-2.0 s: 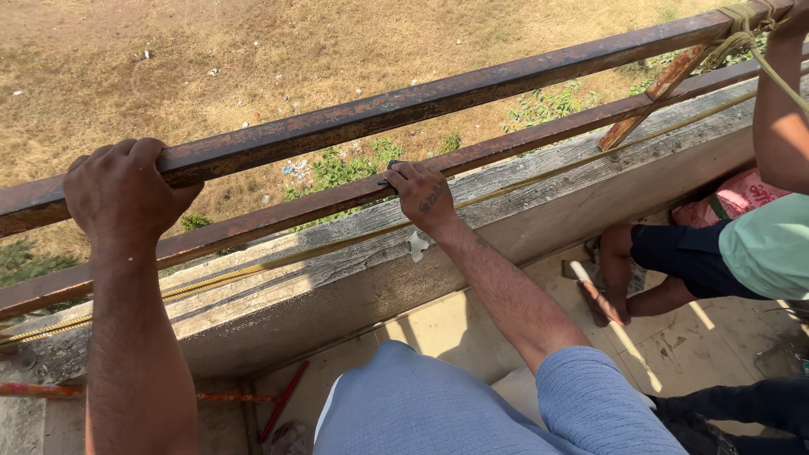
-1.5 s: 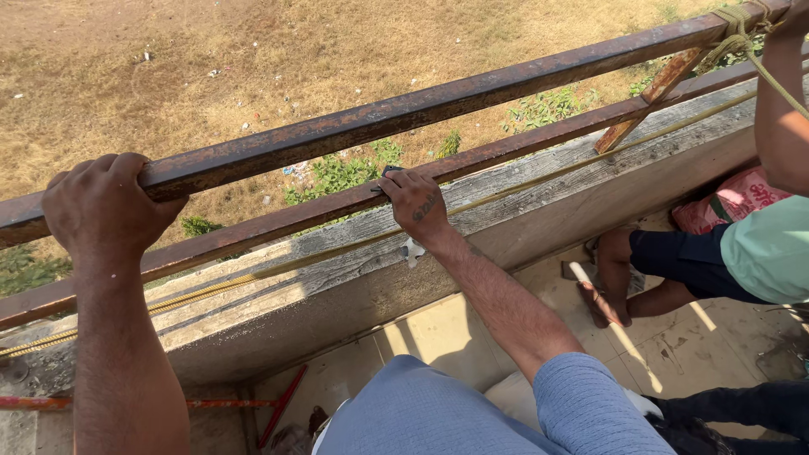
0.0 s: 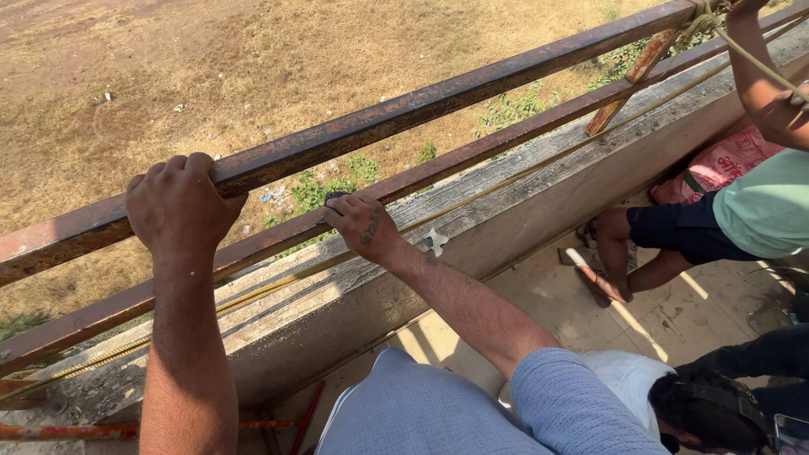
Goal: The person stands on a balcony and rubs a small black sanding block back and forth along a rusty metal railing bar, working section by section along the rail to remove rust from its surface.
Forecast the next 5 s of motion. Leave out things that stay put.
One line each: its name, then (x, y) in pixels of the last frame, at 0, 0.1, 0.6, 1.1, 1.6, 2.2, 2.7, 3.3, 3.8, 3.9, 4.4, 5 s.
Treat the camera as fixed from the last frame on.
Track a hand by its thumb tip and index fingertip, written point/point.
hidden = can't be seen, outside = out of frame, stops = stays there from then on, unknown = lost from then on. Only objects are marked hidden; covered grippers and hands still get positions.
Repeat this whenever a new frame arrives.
small black sanding block: (335, 200) (349, 194) (408, 172) (347, 202) (350, 198) (394, 176) (455, 152) (383, 184) (312, 213) (295, 220) stops
left hand: (244, 192)/(208, 183) (243, 190)/(208, 182) (236, 190)/(200, 192) (230, 200)/(198, 195) (234, 204)/(197, 187) (232, 197)/(202, 194) (230, 198)/(194, 197) (230, 195)/(195, 195) (249, 199)/(208, 189) (246, 195)/(211, 185) (250, 191)/(216, 180) (241, 188)/(212, 179)
right hand: (339, 218)/(326, 209) (355, 215)/(343, 204) (413, 186)/(400, 178) (351, 223)/(337, 214) (349, 216)/(338, 208) (402, 187)/(387, 181) (461, 164)/(450, 155) (387, 198)/(375, 193) (318, 232)/(307, 226) (301, 241)/(290, 235) (225, 268)/(223, 268) (304, 232)/(287, 230)

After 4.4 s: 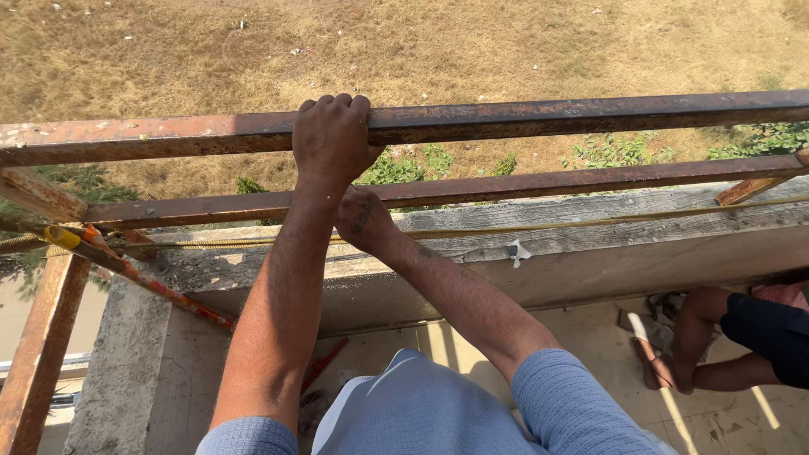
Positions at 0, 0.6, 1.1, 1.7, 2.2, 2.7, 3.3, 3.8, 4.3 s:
small black sanding block: (404, 184) (404, 184) (499, 176) (531, 173) (455, 179) (400, 182) (414, 184) (453, 182) (453, 182)
left hand: (380, 145)/(358, 125) (374, 139)/(355, 123) (370, 136)/(345, 124) (370, 135)/(345, 124) (377, 139)/(355, 127) (385, 141)/(361, 119) (386, 135)/(361, 115) (428, 195)/(427, 171) (450, 228)/(440, 189)
right hand: (331, 205)/(330, 205) (408, 199)/(394, 191) (503, 188)/(492, 182) (535, 190)/(524, 178) (451, 196)/(442, 187) (395, 201)/(384, 192) (407, 199)/(398, 189) (449, 200)/(439, 186) (444, 202)/(442, 186)

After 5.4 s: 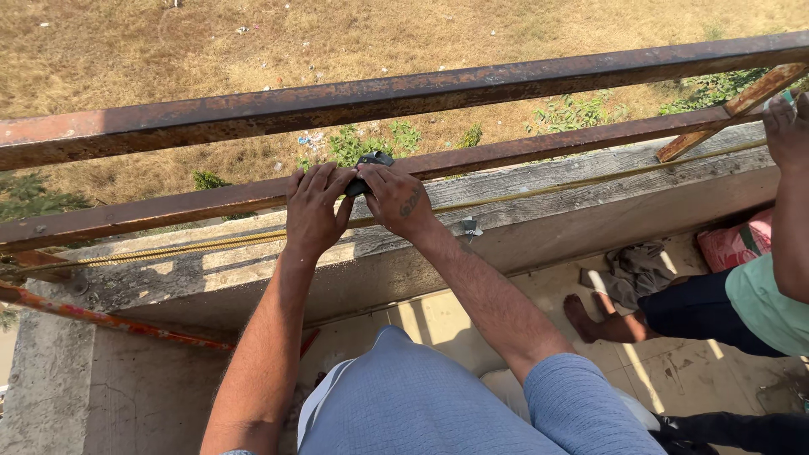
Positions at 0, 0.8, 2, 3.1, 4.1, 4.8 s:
small black sanding block: (367, 169) (331, 185) hidden (306, 187) (322, 185) (220, 120)
left hand: (353, 194)/(353, 168) (335, 205)/(323, 171) (407, 185)/(408, 150) (297, 195)/(297, 166) (307, 196)/(314, 171) (213, 141)/(203, 110)
right hand: (367, 193)/(362, 169) (335, 193)/(334, 170) (398, 189)/(390, 172) (368, 135)/(398, 66) (364, 130)/(396, 70) (363, 127)/(394, 74)

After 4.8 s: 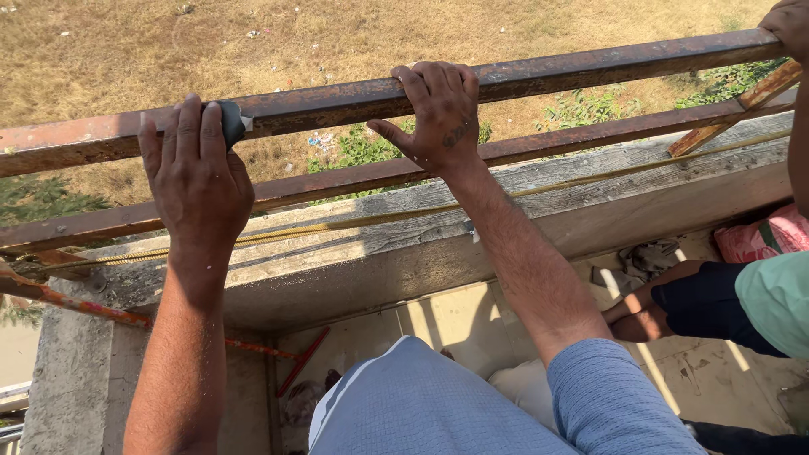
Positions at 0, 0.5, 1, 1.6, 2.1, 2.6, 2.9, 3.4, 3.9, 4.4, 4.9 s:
small black sanding block: (227, 123) (279, 111) (359, 96) (271, 105) (143, 125) (150, 122) (148, 120) (204, 118) (318, 96) (389, 87) (284, 101)
left hand: (221, 143)/(211, 113) (277, 124)/(267, 104) (357, 110)/(343, 83) (271, 118)/(266, 104) (134, 142)/(139, 117) (129, 156)/(137, 128) (123, 153)/(131, 130) (187, 148)/(191, 122) (305, 117)/(306, 100) (384, 103)/(373, 77) (285, 115)/(266, 105)
right hand: (368, 127)/(398, 73) (370, 124)/(403, 70) (365, 128)/(401, 68) (365, 129)/(399, 75) (367, 131)/(400, 72) (370, 128)/(404, 72) (369, 128)/(404, 71) (366, 128)/(400, 73) (366, 127)/(397, 70) (378, 119)/(400, 70) (380, 111)/(409, 72)

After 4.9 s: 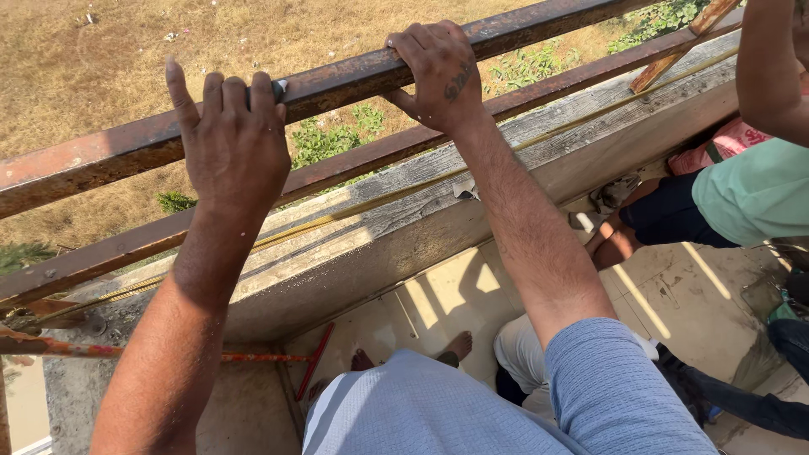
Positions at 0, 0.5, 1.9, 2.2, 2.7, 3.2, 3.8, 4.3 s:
small black sanding block: (273, 91) (151, 130) (153, 126) (184, 118) (355, 64) (366, 61) (427, 43) (447, 39)
left hand: (278, 105)/(253, 98) (149, 149)/(130, 121) (165, 152)/(139, 125) (178, 144)/(169, 119) (349, 84)/(339, 48) (358, 82)/(347, 51) (418, 58)/(406, 33) (436, 57)/(423, 29)
right hand: (371, 87)/(394, 41) (370, 89)/(394, 43) (371, 88)/(394, 39) (368, 86)/(392, 36) (370, 84)/(389, 36) (371, 86)/(386, 38) (438, 79)/outside (437, 67)/outside

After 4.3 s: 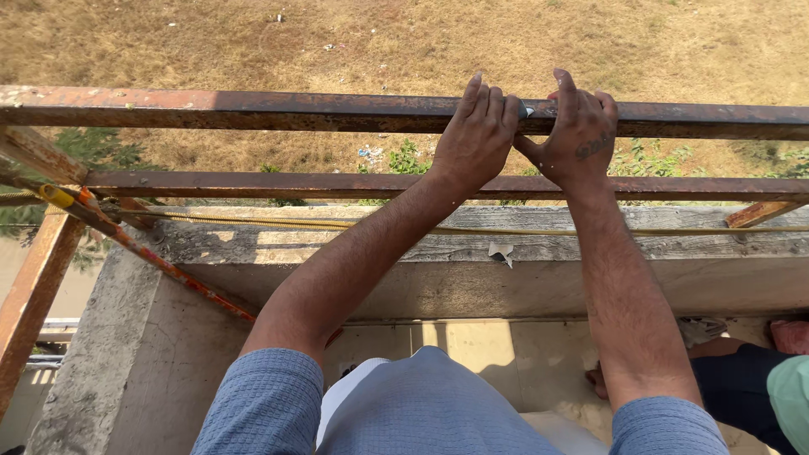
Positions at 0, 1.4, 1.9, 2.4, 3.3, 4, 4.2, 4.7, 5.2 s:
small black sanding block: (520, 111) (363, 183) (452, 184) (506, 187) (481, 194) (364, 190) (335, 189) (256, 187) (268, 193)
left hand: (504, 124)/(500, 96) (366, 188)/(360, 163) (447, 189)/(451, 163) (503, 190)/(511, 161) (471, 204)/(498, 181) (354, 196)/(367, 177) (325, 194)/(335, 174) (245, 197)/(251, 180) (269, 198)/(267, 189)
right hand: (506, 133)/(557, 77) (508, 135)/(549, 90) (498, 145)/(552, 100) (493, 147)/(547, 105) stops

